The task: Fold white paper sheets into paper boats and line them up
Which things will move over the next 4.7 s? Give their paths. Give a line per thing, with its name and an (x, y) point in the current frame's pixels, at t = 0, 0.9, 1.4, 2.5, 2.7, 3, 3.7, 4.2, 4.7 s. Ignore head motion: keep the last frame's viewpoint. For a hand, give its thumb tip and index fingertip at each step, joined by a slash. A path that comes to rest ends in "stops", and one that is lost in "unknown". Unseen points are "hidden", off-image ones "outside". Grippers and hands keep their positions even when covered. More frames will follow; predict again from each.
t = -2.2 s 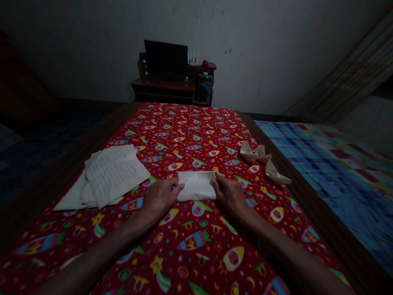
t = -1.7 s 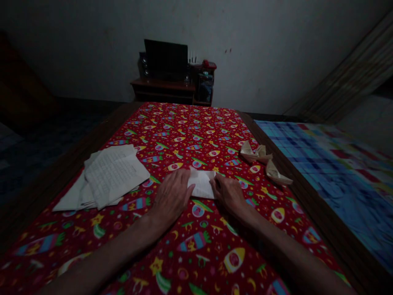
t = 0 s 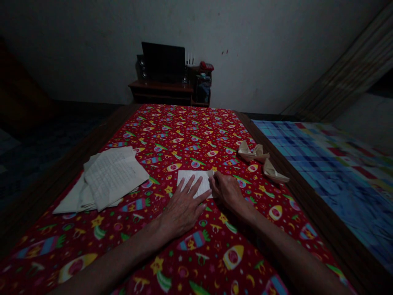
white paper sheet: (196, 184) (196, 184) (199, 184) (197, 182) (194, 185) (193, 198) (198, 194) stops
left hand: (205, 206)/(212, 191) (176, 211)/(188, 199) (177, 195)/(185, 185) (181, 198)/(188, 181) (179, 193)/(189, 181) (179, 201)/(187, 197) (183, 197)/(183, 201) (184, 191)/(179, 194) (195, 201)/(204, 191)
right hand: (214, 178)/(215, 182) (211, 219)/(208, 196) (194, 203)/(187, 197) (200, 201)/(189, 189) (198, 198)/(188, 192) (204, 203)/(198, 198) (211, 205)/(209, 208) (210, 192)/(214, 201) (211, 191)/(215, 201)

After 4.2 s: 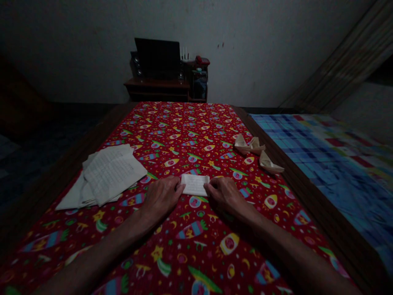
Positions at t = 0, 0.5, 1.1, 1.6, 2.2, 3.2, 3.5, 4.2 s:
left hand: (183, 185)/(177, 188) (193, 193)/(201, 183) (200, 204)/(207, 188) (198, 206)/(205, 196) (191, 203)/(196, 192) (188, 196)/(189, 180) (186, 194)/(189, 178) (183, 187)/(185, 166)
right hand: (208, 184)/(211, 193) (208, 183)/(212, 193) (208, 183)/(213, 194) (205, 223)/(202, 195) (197, 218)/(195, 193) (210, 187)/(211, 174) (207, 189)/(208, 180) (213, 183)/(209, 183)

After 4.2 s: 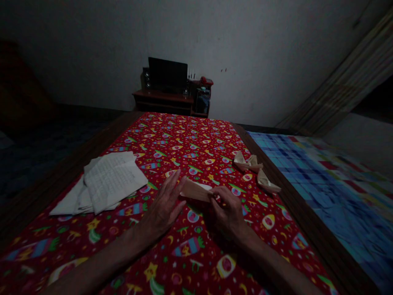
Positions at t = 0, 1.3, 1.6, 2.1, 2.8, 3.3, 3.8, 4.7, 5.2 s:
white paper sheet: (196, 191) (187, 202) (186, 202) (188, 198) (187, 201) (187, 202) (188, 200) (203, 201) (197, 206)
left hand: (183, 200)/(186, 178) (178, 221)/(177, 227) (178, 216)/(171, 223) (179, 224)/(190, 215) (165, 237)/(187, 218) (171, 234)/(191, 219) (175, 227)/(191, 217) (189, 199)/(195, 199) (173, 228)/(194, 216)
right hand: (212, 198)/(208, 197) (197, 217)/(196, 220) (197, 213)/(197, 216) (196, 213)/(199, 215) (201, 231)/(195, 221) (205, 225)/(196, 219) (203, 195)/(201, 189) (213, 216)/(207, 212) (205, 228)/(201, 229)

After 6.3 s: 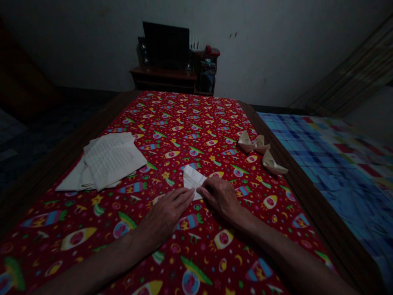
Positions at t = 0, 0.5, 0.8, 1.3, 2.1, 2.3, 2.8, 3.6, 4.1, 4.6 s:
left hand: (179, 209)/(197, 196) (173, 215)/(195, 200) (169, 216)/(194, 201) (186, 185)/(193, 192) (191, 180)/(199, 172) (192, 181)/(197, 173) (191, 180)/(197, 170) (195, 178)/(194, 178) (186, 179)/(188, 181) (176, 176)/(186, 174)
right hand: (200, 189)/(205, 191) (203, 205)/(190, 196) (214, 217)/(203, 201) (203, 194)/(208, 195) (208, 193)/(213, 184) (208, 193)/(212, 185) (209, 192)/(213, 186) (209, 190)/(210, 192) (212, 202)/(208, 198) (210, 203)/(207, 198)

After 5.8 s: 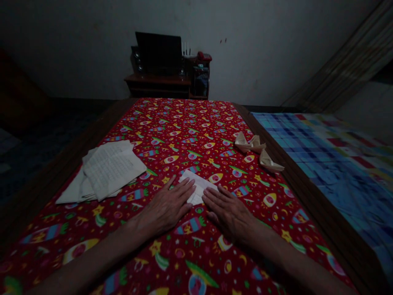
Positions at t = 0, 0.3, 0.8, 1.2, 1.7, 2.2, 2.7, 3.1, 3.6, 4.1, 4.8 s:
white paper sheet: (196, 188) (198, 188) (199, 190) (197, 191) (197, 186) (195, 182) (196, 182) (197, 182) (196, 183) (194, 182) (191, 181)
left hand: (191, 207)/(198, 190) (185, 186)/(187, 183) (191, 186)/(192, 175) (190, 181)/(189, 181) (187, 192)/(187, 193) (183, 185)/(178, 190) (182, 183)/(175, 187) (185, 191)/(197, 181) (192, 206)/(198, 188) (185, 204)/(191, 188) (175, 193)/(180, 184)
right hand: (210, 214)/(201, 200) (212, 206)/(209, 205) (211, 197)/(213, 181) (211, 195)/(215, 194) (208, 194)/(208, 194) (211, 187)/(214, 194) (212, 186)/(217, 191) (211, 185)/(217, 190) (214, 183)/(218, 189) (197, 214)/(192, 193) (202, 193)/(201, 193)

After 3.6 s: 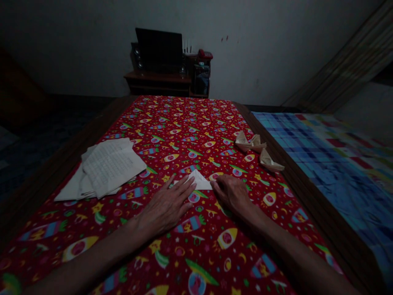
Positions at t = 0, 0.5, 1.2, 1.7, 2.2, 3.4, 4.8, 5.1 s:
white paper sheet: (196, 181) (195, 180) (192, 180) (191, 176) (184, 183) (192, 188) stops
left hand: (192, 204)/(199, 186) (186, 202)/(191, 186) (176, 192)/(181, 182) (181, 185)/(175, 162) (190, 188)/(197, 185) (181, 186)/(191, 182) (184, 194)/(189, 191) (182, 187)/(182, 191)
right hand: (214, 182)/(219, 187) (197, 212)/(193, 191) (202, 192)/(201, 192) (200, 182)/(199, 182) (195, 187)/(193, 185) (201, 187)/(198, 182) (200, 195)/(195, 193) (199, 192)/(199, 194)

